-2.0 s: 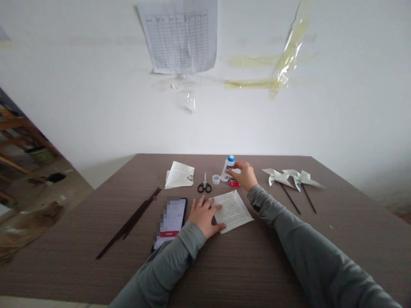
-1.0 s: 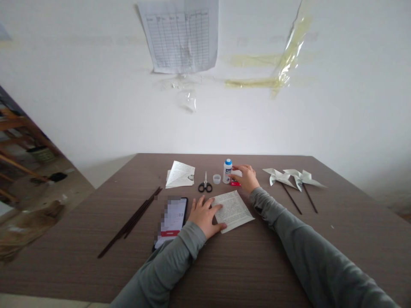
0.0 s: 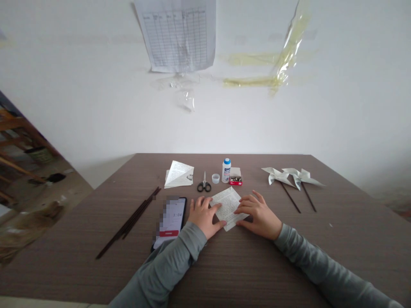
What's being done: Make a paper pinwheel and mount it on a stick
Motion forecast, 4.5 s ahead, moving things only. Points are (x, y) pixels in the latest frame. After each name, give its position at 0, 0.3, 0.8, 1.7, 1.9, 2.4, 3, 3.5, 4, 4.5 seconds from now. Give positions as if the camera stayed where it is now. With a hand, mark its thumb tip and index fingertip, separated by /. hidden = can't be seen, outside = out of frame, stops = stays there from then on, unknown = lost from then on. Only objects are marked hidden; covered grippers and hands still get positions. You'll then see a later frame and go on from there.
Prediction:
left hand: (221, 223)/(220, 206) (221, 222)/(221, 205) (221, 224)/(221, 206) (222, 223)/(224, 206) (223, 223)/(225, 206) (225, 223)/(228, 207) stops
right hand: (236, 220)/(232, 216) (236, 222)/(230, 215) (242, 217)/(231, 214) (236, 207)/(234, 209) (237, 207)/(232, 210) (235, 205)/(230, 209) (235, 206)/(231, 210) (235, 206)/(231, 210) (233, 211)/(229, 209) (234, 210)/(229, 210)

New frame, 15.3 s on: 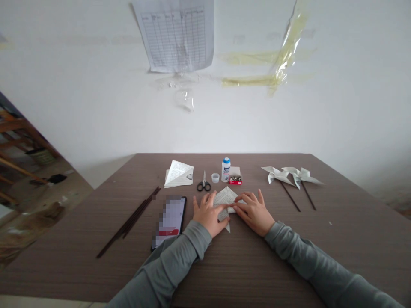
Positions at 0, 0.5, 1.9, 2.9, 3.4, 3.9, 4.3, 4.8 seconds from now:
left hand: (226, 220)/(229, 206) (223, 219)/(226, 205) (224, 219)/(230, 206) (216, 216)/(221, 198) (213, 212)/(223, 196) (216, 214)/(223, 199) stops
right hand: (235, 205)/(227, 208) (234, 206)/(226, 209) (235, 206)/(229, 210) (242, 203)/(231, 198) (243, 210)/(230, 200) (243, 208)/(232, 199) (243, 207)/(232, 198) (237, 185)/(228, 178)

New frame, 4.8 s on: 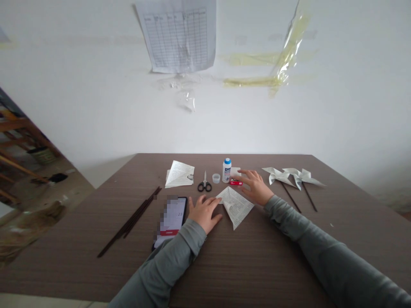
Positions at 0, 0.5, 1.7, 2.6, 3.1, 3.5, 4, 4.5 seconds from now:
white glue bottle with blue top: (227, 170) (226, 170) (247, 184) (240, 191) (238, 191) (236, 192) (241, 191) (244, 190)
left hand: (216, 216)/(221, 200) (216, 216)/(221, 200) (225, 215)/(227, 206) (221, 222)/(226, 210) stops
right hand: (238, 186)/(229, 178) (230, 179)/(218, 172) (252, 187)/(239, 174) (232, 192)/(238, 198) (230, 194)/(238, 198) (230, 195)/(236, 199) (232, 192)/(236, 194) (238, 190)/(234, 181)

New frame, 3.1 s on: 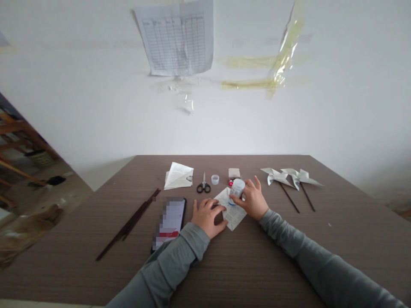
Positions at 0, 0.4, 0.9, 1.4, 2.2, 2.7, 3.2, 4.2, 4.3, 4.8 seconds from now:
white glue bottle with blue top: (236, 192) (235, 193) (239, 192) (243, 191) (244, 184) (246, 182) (245, 183) (235, 172) (232, 169) (226, 171)
right hand: (229, 195)/(237, 199) (228, 196)/(235, 200) (230, 193)/(235, 195) (237, 191)/(232, 182) (248, 186)/(238, 179) (245, 184)/(243, 186) (241, 184)/(250, 182) (231, 172)/(240, 169) (227, 170)/(236, 167) (221, 171)/(228, 168)

